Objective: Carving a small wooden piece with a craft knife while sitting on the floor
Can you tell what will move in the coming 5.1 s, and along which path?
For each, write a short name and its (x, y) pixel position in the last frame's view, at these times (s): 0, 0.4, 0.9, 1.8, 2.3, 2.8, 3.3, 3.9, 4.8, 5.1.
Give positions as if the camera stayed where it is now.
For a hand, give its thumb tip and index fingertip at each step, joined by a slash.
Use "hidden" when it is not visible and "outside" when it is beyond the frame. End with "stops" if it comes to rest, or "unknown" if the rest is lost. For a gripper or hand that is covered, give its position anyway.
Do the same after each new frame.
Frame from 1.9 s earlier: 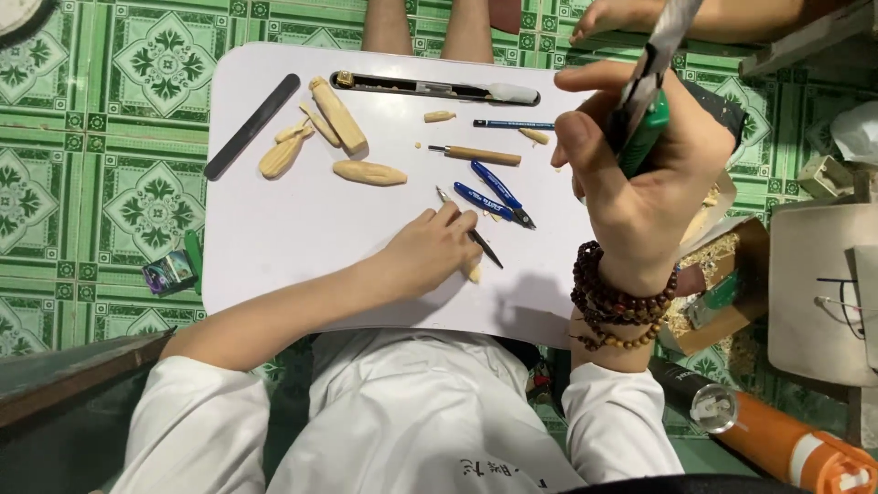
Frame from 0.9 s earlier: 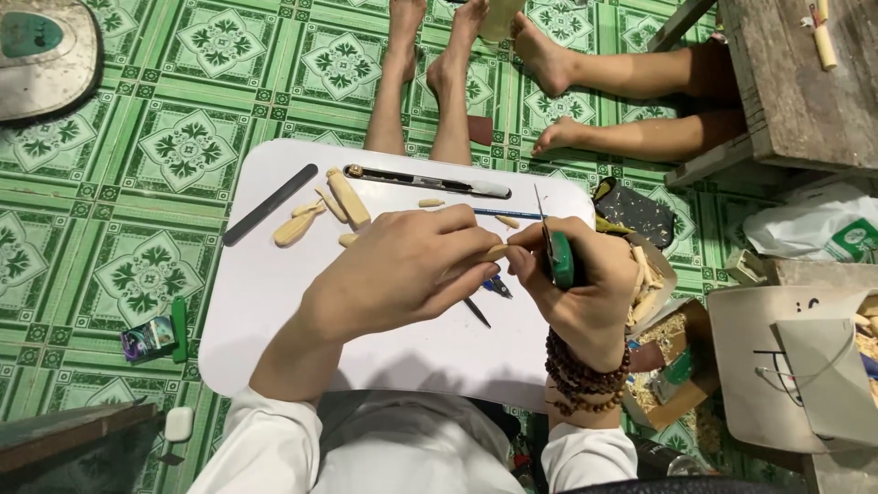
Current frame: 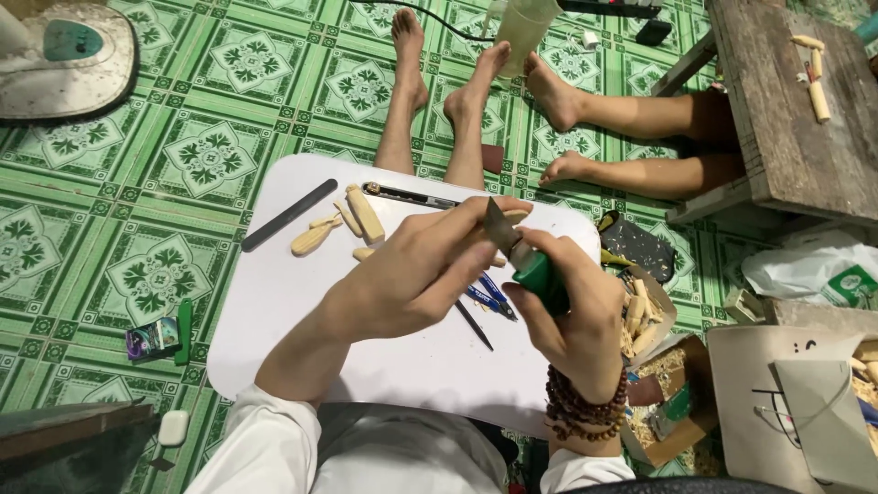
green-handled craft knife: (528, 261) (517, 269) (524, 259) (520, 259) (531, 256) (540, 251) (583, 239) (556, 245) (546, 240) (591, 217)
tapered pale wooden piece: (509, 220) (506, 226) (512, 224) (499, 222) (510, 215) (515, 215) (487, 219) (486, 217) (473, 226) (488, 210)
left hand: (492, 246)/(529, 210) (502, 275)/(535, 199) (510, 263)/(534, 209) (512, 264)/(528, 202) (512, 252)/(538, 198) (524, 247)/(537, 204) (515, 243)/(521, 193) (494, 229)/(521, 193) (518, 229)/(515, 202) (498, 225)/(521, 203)
right hand: (509, 284)/(527, 235) (516, 290)/(532, 233) (518, 279)/(552, 222) (513, 281)/(533, 221) (520, 270)/(554, 213) (528, 269)/(569, 213) (554, 255)/(603, 203) (547, 264)/(575, 216) (542, 262)/(575, 213) (581, 241)/(603, 195)

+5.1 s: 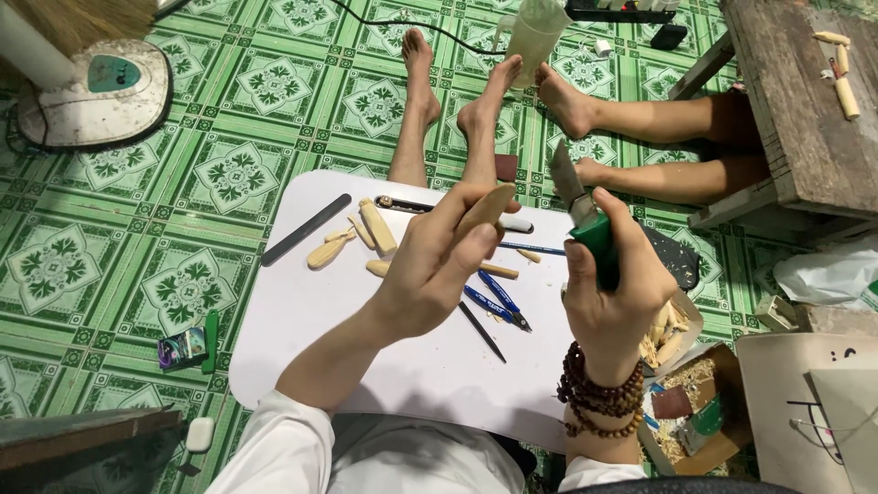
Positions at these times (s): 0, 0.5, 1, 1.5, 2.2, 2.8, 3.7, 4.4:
green-handled craft knife: (589, 221) (578, 238) (526, 259) (524, 258) (521, 262) (521, 258) (522, 261) (529, 265)
tapered pale wooden piece: (481, 215) (491, 213) (483, 218) (487, 219) (490, 222) (495, 219) (506, 218) (510, 226)
left hand: (490, 230)/(515, 208) (477, 223)/(504, 203) (502, 263)/(509, 198) (513, 261)/(513, 202) (515, 271)/(518, 199) (514, 269)/(525, 194) (515, 267)/(529, 199) (517, 274)/(531, 215)
right hand: (577, 244)/(601, 199) (569, 265)/(588, 214) (526, 279)/(541, 226) (521, 279)/(542, 226) (519, 285)/(539, 228) (517, 280)/(533, 226) (519, 283)/(539, 228) (526, 290)/(541, 230)

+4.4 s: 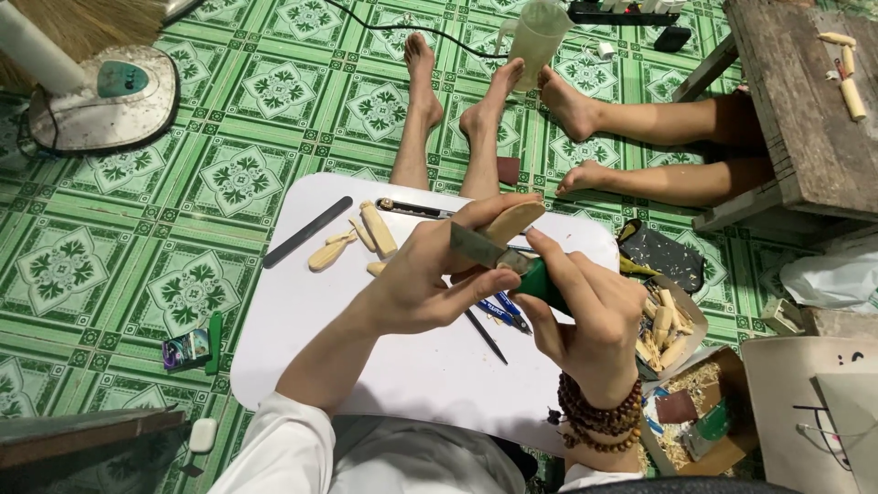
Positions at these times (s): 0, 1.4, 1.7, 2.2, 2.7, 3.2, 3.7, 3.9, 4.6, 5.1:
green-handled craft knife: (523, 266) (519, 259) (517, 261) (518, 257) (513, 267) (511, 268) (514, 256) (531, 251) (520, 268) (520, 263)
tapered pale wooden piece: (503, 228) (499, 220) (498, 221) (501, 220) (497, 224) (495, 227) (500, 221) (482, 236) (513, 221) (508, 220)
left hand: (510, 276)/(525, 217) (499, 269)/(519, 197) (502, 273)/(524, 209) (506, 263)/(520, 203) (501, 279)/(534, 239) (494, 276)/(525, 209) (500, 263)/(513, 213) (511, 256)/(519, 204) (504, 270)/(525, 201) (507, 274)/(524, 201)
right hand: (520, 291)/(535, 232) (515, 282)/(536, 224) (511, 285)/(530, 227) (515, 285)/(539, 222) (513, 296)/(526, 233) (510, 293)/(523, 233) (510, 286)/(536, 226) (522, 281)/(555, 220) (520, 298)/(540, 232) (518, 293)/(535, 230)

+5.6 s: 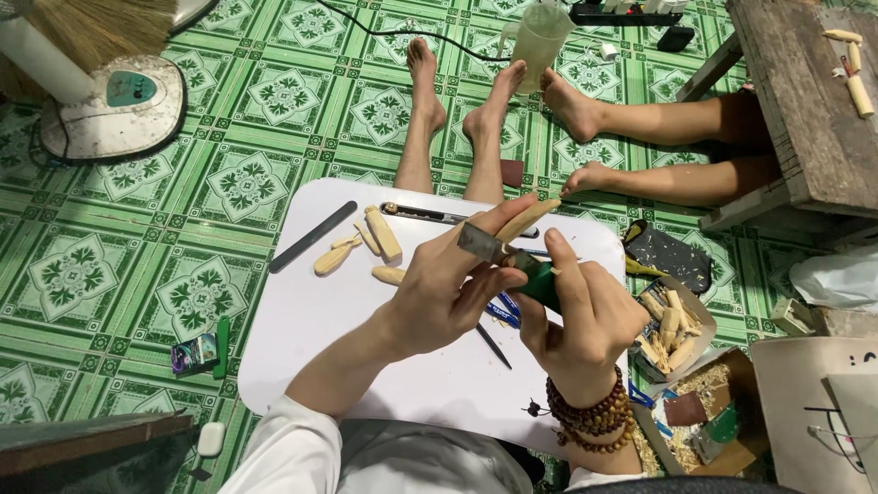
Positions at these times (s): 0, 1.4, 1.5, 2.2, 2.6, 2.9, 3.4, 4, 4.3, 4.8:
green-handled craft knife: (525, 266) (521, 257) (522, 259) (512, 265) (519, 264) (529, 263) (585, 251) (573, 249) (558, 251) (515, 259)
tapered pale wooden piece: (517, 225) (494, 220) (497, 222) (498, 221) (512, 226) (519, 228) (498, 232) (492, 223) stops
left hand: (509, 265)/(522, 206) (511, 268)/(520, 192) (510, 269)/(519, 194) (502, 277)/(525, 195) (505, 273)/(525, 209) (516, 274)/(524, 210) (492, 251)/(517, 215) (483, 239)/(514, 199) (483, 240)/(509, 203) (504, 260)/(524, 200)
right hand: (523, 297)/(555, 233) (518, 283)/(538, 224) (518, 287)/(538, 228) (511, 292)/(526, 232) (516, 293)/(539, 230) (524, 293)/(556, 228) (580, 284)/(602, 220) (578, 277)/(576, 229) (557, 277)/(574, 227) (516, 281)/(531, 230)

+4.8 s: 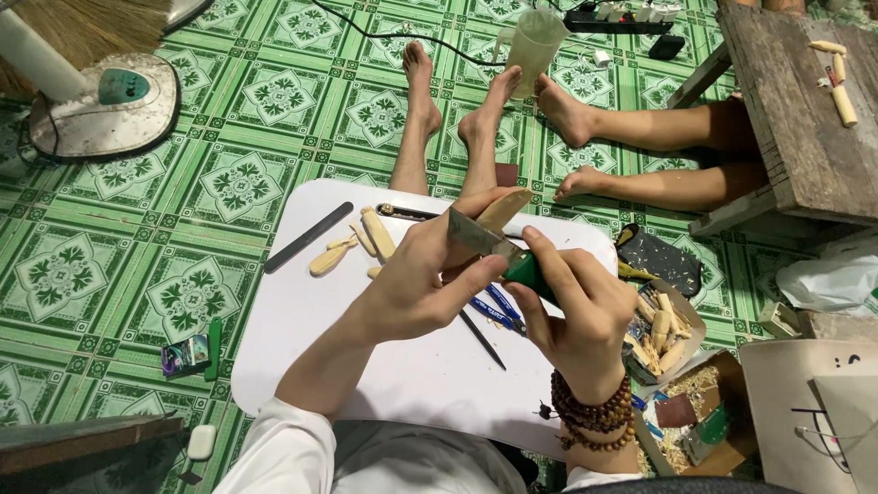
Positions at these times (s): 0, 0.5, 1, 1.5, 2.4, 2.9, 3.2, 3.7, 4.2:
green-handled craft knife: (514, 259) (518, 256) (510, 268) (514, 269) (520, 261) (523, 261) (540, 256) (523, 256) (524, 257)
tapered pale wooden piece: (491, 220) (497, 218) (500, 223) (509, 229) (507, 223) (512, 223) (485, 245) (499, 213) (505, 217)
left hand: (504, 261)/(523, 201) (504, 256)/(507, 201) (500, 276)/(519, 206) (502, 275)/(523, 215) (517, 262)/(528, 192) (515, 262)/(520, 204) (520, 265)/(520, 220) (512, 265)/(514, 184) (510, 260)/(518, 202)
right hand: (515, 282)/(530, 231) (514, 282)/(542, 236) (507, 296)/(528, 241) (516, 295)/(544, 246) (508, 283)/(530, 230) (518, 286)/(550, 239) (527, 270)/(573, 237) (519, 282)/(540, 230) (520, 282)/(550, 234)

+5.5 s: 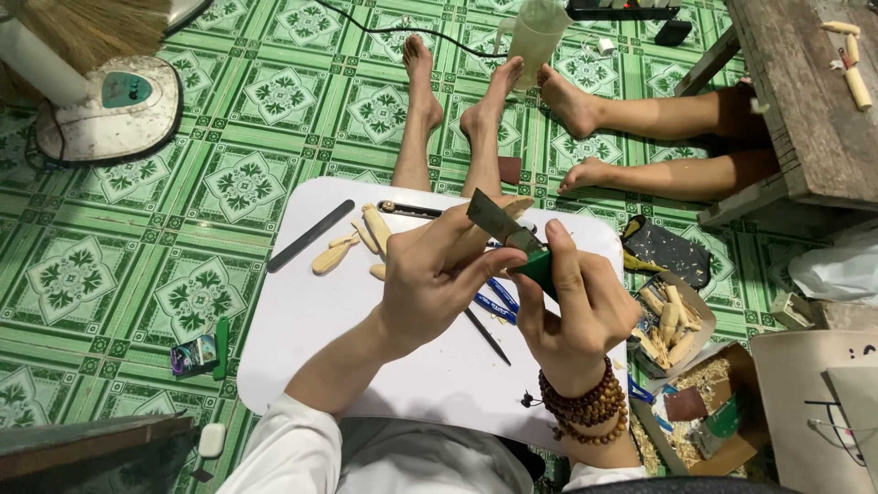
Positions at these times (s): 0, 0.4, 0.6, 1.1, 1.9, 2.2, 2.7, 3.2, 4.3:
green-handled craft knife: (530, 250) (554, 239) (559, 236) (535, 257) (528, 254) (553, 244) (532, 244) (575, 241) (527, 259)
left hand: (518, 258)/(512, 203) (497, 240)/(511, 202) (496, 247)/(515, 213) (501, 259)/(510, 227) (511, 255)/(510, 221) (510, 252)/(504, 228) (511, 244)/(503, 192) (494, 227)/(494, 223) (507, 265)/(502, 207)
right hand: (523, 272)/(555, 226) (541, 264)/(579, 215) (547, 263)/(586, 211) (529, 283)/(547, 221) (520, 277)/(551, 229) (536, 267)/(576, 220) (524, 264)/(549, 214) (569, 266)/(580, 217) (526, 279)/(541, 225)

